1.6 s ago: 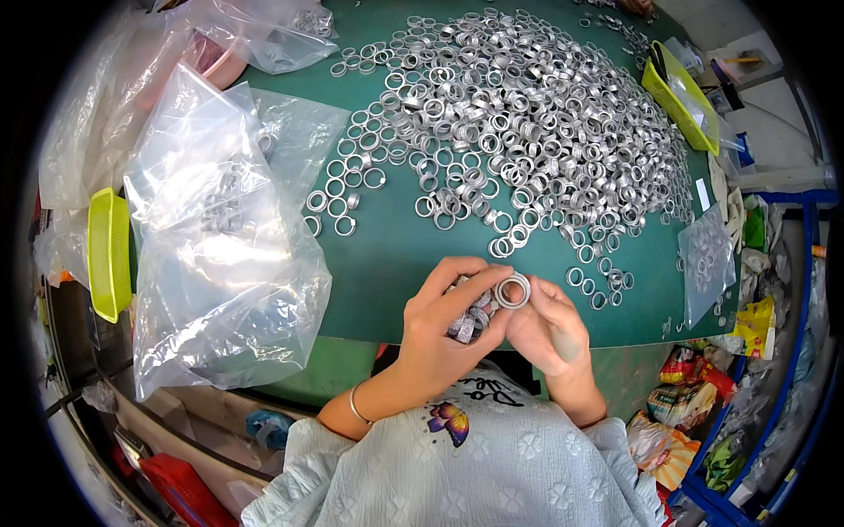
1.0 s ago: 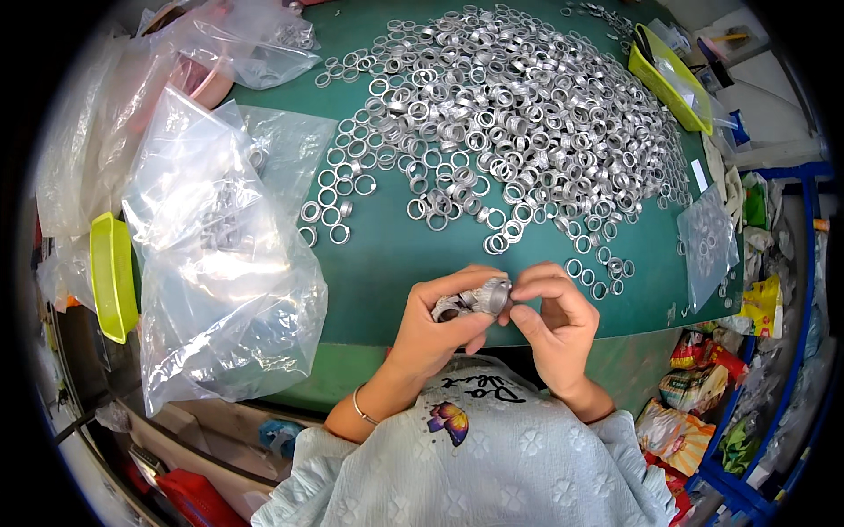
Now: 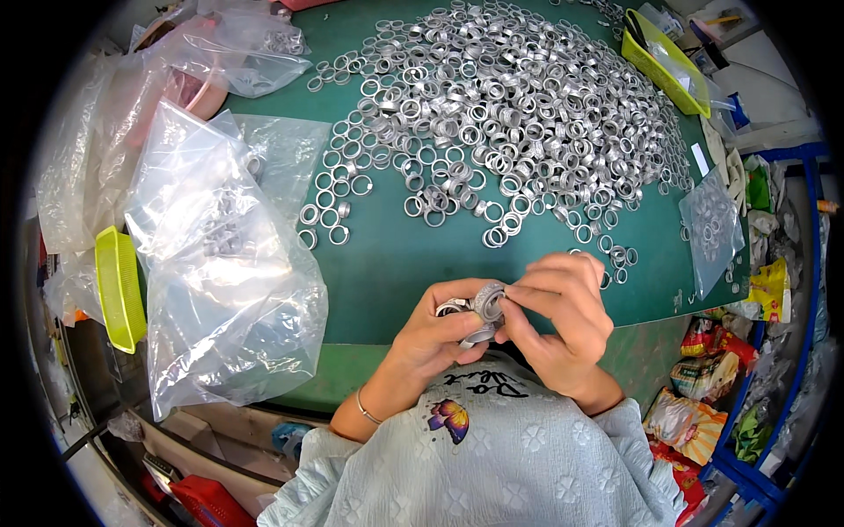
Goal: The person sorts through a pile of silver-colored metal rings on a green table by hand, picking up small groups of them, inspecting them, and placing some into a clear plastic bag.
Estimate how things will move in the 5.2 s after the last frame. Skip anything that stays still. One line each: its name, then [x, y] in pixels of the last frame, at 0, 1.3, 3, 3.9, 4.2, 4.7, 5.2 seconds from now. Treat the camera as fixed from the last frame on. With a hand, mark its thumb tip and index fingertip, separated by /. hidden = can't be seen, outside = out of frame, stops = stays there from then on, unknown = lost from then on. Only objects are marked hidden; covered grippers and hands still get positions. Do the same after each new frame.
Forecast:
handful of silver metal rings: [471, 315] [448, 307] hidden hidden hidden hidden hidden
left hand: [473, 318]/[504, 289] [436, 281]/[462, 271] [215, 290]/[214, 269] [497, 247]/[509, 191] [460, 239]/[481, 209] [444, 236]/[460, 199] [454, 272]/[481, 252]
right hand: [504, 304]/[515, 291] [478, 221]/[488, 201] [485, 201]/[490, 173] [540, 172]/[560, 140] [503, 243]/[531, 188] [519, 281]/[519, 257] [584, 211]/[596, 213]

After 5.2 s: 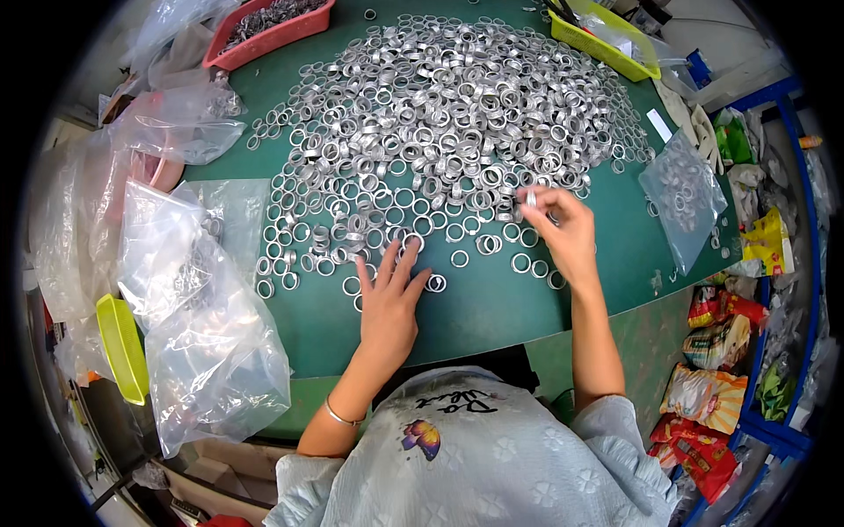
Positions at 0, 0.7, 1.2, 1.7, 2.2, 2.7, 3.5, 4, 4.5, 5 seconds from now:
handful of silver metal rings: hidden [451, 316] [454, 319] [468, 307] [468, 311] [471, 306] [468, 307] [462, 318] [456, 299] [451, 306]
left hand: [402, 297]/[425, 273] [438, 286]/[455, 289] [463, 283]/[481, 270] [471, 284]/[486, 262] [478, 293]/[485, 261] [463, 277]/[486, 272] [459, 278]/[485, 270] [472, 301]/[480, 285] [451, 278]/[464, 259] [449, 281]/[460, 259]
right hand: [522, 212]/[535, 211] [469, 297]/[476, 270] [511, 260]/[518, 256] [499, 274]/[503, 260] [525, 222]/[534, 212] [509, 218]/[510, 211] [493, 263]/[494, 261] [525, 214]/[528, 203] [474, 261]/[478, 250] [470, 231]/[475, 221]

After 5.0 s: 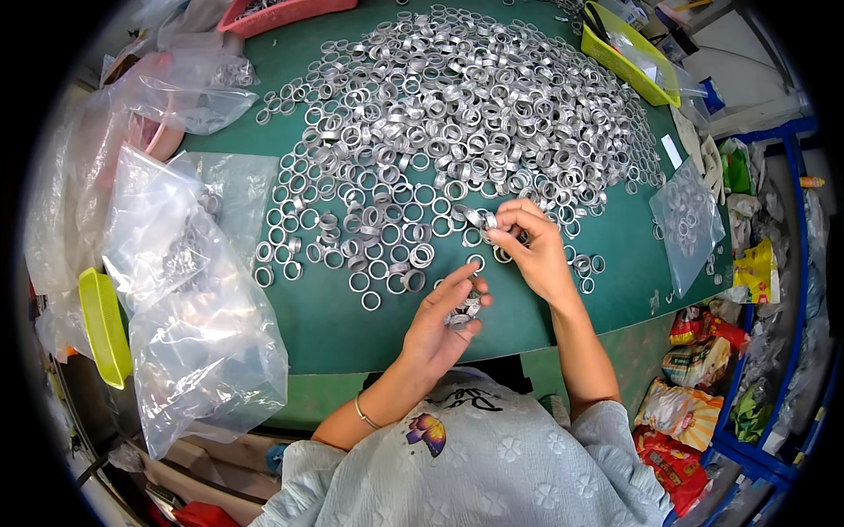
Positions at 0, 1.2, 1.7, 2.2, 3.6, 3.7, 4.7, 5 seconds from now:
handful of silver metal rings: [463, 311] [465, 315] [459, 332] [428, 349] [391, 360] [392, 359] [381, 363] [370, 368]
left hand: [465, 286]/[475, 264] [456, 286]/[484, 274] [462, 305]/[473, 300] [417, 313]/[439, 322] [380, 337]/[399, 331] [378, 334]/[397, 327] [356, 334]/[376, 326] [345, 345]/[358, 326]
right hand: [490, 236]/[496, 227] [499, 307]/[502, 294] [474, 219]/[476, 210] [459, 249]/[446, 240] [410, 206]/[406, 209] [391, 213]/[383, 210] [373, 361]/[355, 346] [353, 337]/[347, 332]

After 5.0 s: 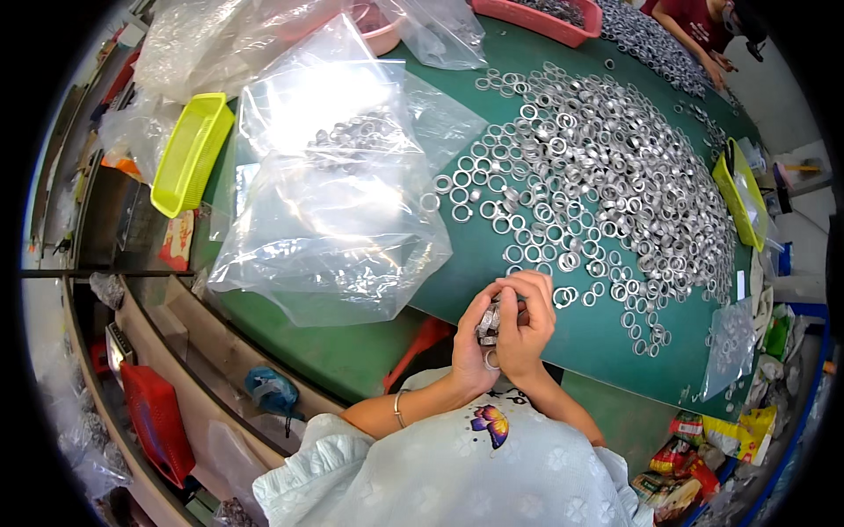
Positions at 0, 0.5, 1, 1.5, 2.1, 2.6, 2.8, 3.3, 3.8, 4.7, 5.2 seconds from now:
handful of silver metal rings: [489, 327] [342, 272] hidden hidden hidden hidden hidden hidden hidden hidden hidden
small bunch of silver metal rings: hidden hidden hidden hidden hidden hidden hidden hidden [673, 336] [625, 336] [582, 335]
left hand: [480, 296]/[500, 287] [325, 241]/[339, 225] [355, 262]/[329, 236] [631, 202]/[646, 171] [632, 211]/[649, 197] [583, 236]/[614, 232] [559, 249]/[599, 244] [533, 265]/[563, 248] [555, 297]/[572, 279] [540, 284]/[545, 263] [529, 295]/[542, 292]
right hand: [505, 290]/[501, 284] [489, 220]/[497, 203] [603, 259]/[589, 246] [624, 220]/[636, 217] [670, 241]/[672, 225] [598, 293]/[601, 271] [588, 316]/[586, 299] [653, 298]/[657, 297] [665, 316]/[667, 311] [581, 270]/[589, 265] [598, 315]/[582, 295]

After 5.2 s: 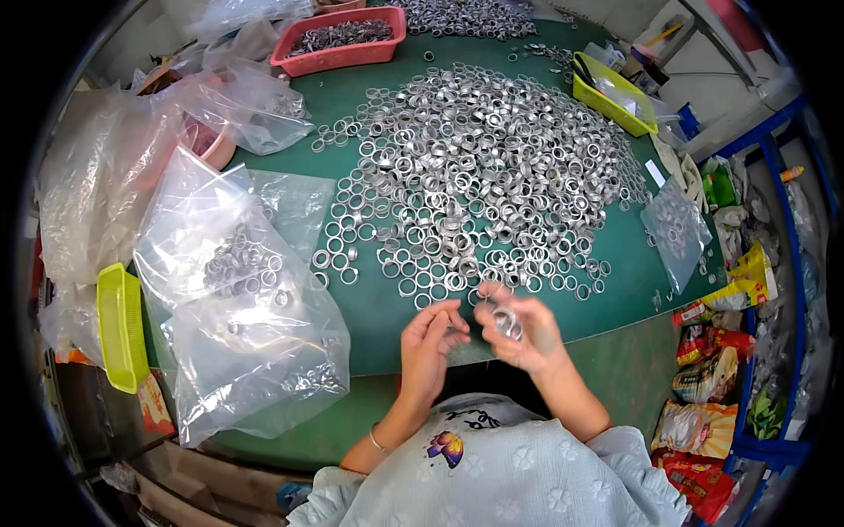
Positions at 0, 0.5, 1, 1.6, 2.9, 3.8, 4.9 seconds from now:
handful of silver metal rings: [439, 296] [433, 303] [427, 310] [416, 237] [445, 296] [430, 302] hidden
small bunch of silver metal rings: [506, 323] [493, 244] [502, 244] [482, 219] [495, 246] hidden hidden
small bunch of silver metal rings: hidden hidden hidden hidden hidden [469, 198] [486, 268]
left hand: [443, 313]/[453, 303] [442, 261]/[432, 248] [424, 286]/[445, 288] [435, 229]/[433, 231] [435, 265]/[451, 270] [414, 273]/[434, 271] [230, 341]/[226, 321]
right hand: [510, 297]/[486, 288] [474, 251]/[478, 240] [481, 248]/[483, 243] [473, 220]/[469, 207] [485, 233]/[487, 225] [455, 205]/[455, 196] [457, 275]/[456, 260]

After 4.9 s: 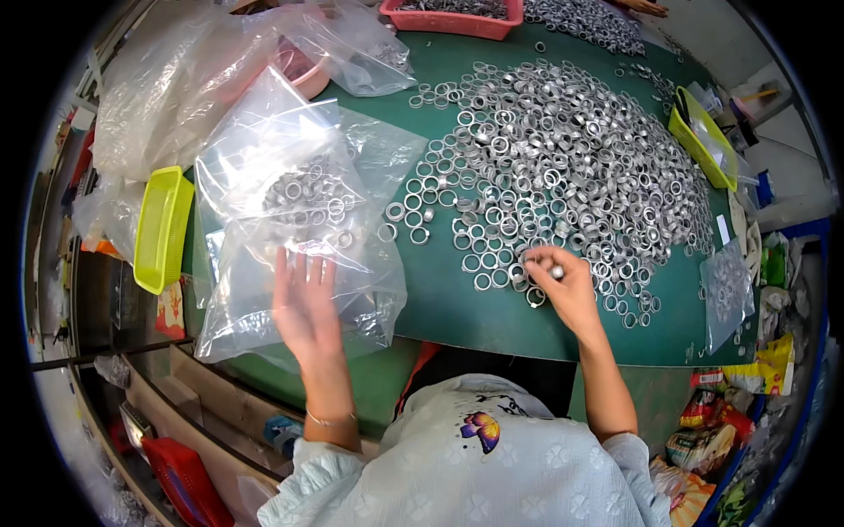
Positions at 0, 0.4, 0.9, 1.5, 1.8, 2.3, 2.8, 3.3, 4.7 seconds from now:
small bunch of silver metal rings: [554, 270] [538, 249] [591, 277] [587, 278] [586, 291] [614, 294] [610, 283] [591, 293] [582, 301]
few silver metal rings: hidden hidden hidden hidden hidden [501, 288] [523, 262] [521, 285] [542, 290]
left hand: [281, 267]/[280, 246] [454, 344]/[462, 338] [483, 284]/[487, 258] [512, 268]/[514, 245] [511, 258]/[514, 246] [514, 297]/[520, 274] [536, 260]/[537, 251] [518, 287]/[534, 263] [545, 290]/[551, 264]
right hand: [525, 267]/[528, 253] [518, 257]/[515, 239] [574, 265]/[567, 268] [577, 271]/[570, 261] [575, 284]/[572, 268] [625, 290]/[619, 258] [590, 277]/[590, 263] [595, 269]/[573, 280] [573, 296]/[579, 285]

